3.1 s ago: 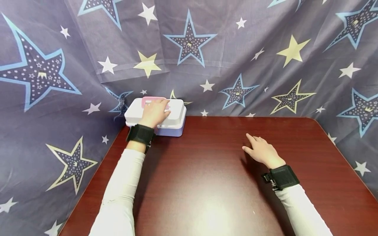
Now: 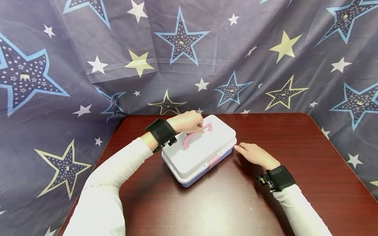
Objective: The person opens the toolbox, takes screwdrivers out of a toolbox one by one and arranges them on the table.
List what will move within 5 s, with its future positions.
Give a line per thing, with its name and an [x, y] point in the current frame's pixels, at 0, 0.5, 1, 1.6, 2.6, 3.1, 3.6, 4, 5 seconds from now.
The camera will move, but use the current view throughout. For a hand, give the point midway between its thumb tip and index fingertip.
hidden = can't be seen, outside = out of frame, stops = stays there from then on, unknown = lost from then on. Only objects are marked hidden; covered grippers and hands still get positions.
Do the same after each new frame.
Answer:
white and blue toolbox with pink handle: [199, 150] [203, 155] [209, 155] [210, 152] [212, 151] [211, 151] [208, 148] [206, 147] [199, 148]
left hand: [193, 130] [196, 135] [199, 136] [200, 133] [200, 133] [199, 133] [185, 129] [177, 130] unknown
right hand: [228, 149] [227, 141] [223, 131] [221, 140] [224, 147] [231, 143] [234, 148] [234, 150] [232, 152]

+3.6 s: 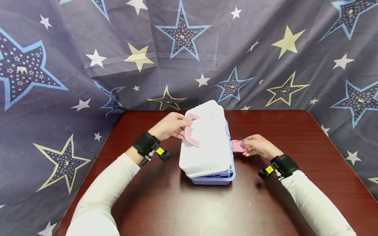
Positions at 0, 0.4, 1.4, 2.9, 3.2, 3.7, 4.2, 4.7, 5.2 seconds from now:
white and blue toolbox with pink handle: [208, 144] [206, 144] [199, 144] [189, 148] [188, 148] [189, 149] [189, 149] [199, 148] [209, 148]
left hand: [185, 125] [177, 126] unknown
right hand: [234, 145] [234, 147] [232, 149] [232, 150] [232, 150] [233, 150] [232, 151] [240, 149] [249, 148]

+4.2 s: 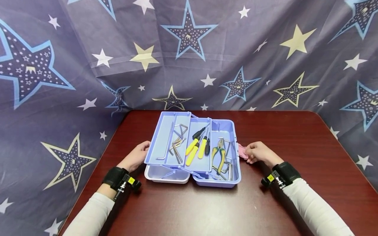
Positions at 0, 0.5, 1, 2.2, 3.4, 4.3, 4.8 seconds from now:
white and blue toolbox with pink handle: [194, 150] [204, 149] [213, 149] stops
yellow-handled screwdriver: [203, 145] [203, 145] [203, 145] [220, 147] [227, 137] [282, 151] [282, 158]
left hand: [149, 149] [157, 148] [167, 148] stops
right hand: [237, 153] [245, 150] [255, 149] [214, 139] [222, 130] [273, 146] [272, 154]

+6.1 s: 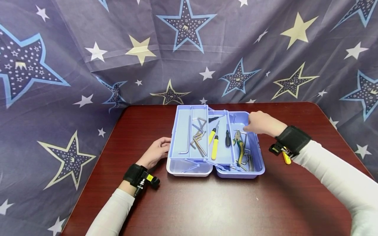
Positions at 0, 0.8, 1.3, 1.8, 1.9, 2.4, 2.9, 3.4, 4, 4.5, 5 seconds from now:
yellow-handled screwdriver: [215, 146] [215, 148] [216, 147] [223, 144] [227, 140] [265, 129] [278, 144] [273, 155] [278, 157] stops
right hand: [241, 130] [209, 141] [208, 141] [214, 136] [218, 133] [256, 125] [269, 139] [263, 151] [263, 141] [247, 134] [224, 134]

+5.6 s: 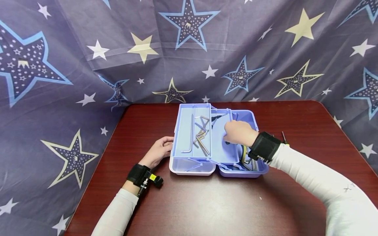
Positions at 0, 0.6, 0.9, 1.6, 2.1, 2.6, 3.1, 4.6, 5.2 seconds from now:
white and blue toolbox with pink handle: [216, 141] [216, 141] [216, 141] [216, 141] [216, 141] [216, 141] [216, 141] [219, 135] [219, 133]
black-handled screwdriver: [228, 138] [225, 129] [240, 122] [273, 134] [270, 145] [272, 145] [272, 146] [273, 150] [273, 150]
left hand: [170, 141] [170, 141] [170, 141] [170, 141] [170, 141] [170, 141] [170, 142] [170, 130] [171, 128]
right hand: [220, 137] [221, 135] [237, 129] [268, 142] [265, 153] [265, 154] [265, 149] [270, 152] [271, 153]

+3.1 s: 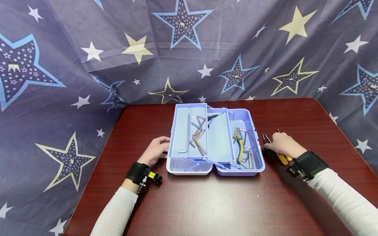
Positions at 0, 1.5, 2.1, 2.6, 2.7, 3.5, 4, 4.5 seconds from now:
black-handled screwdriver: [212, 117] [212, 117] [212, 117] [212, 117] [212, 117] [212, 117] [212, 117] [220, 128]
left hand: [167, 142] [166, 130] [167, 128] [166, 137] [166, 138] [165, 142] stops
right hand: [261, 148] [266, 151] [267, 151] [267, 151] [267, 152] [262, 138] [237, 120] [212, 122]

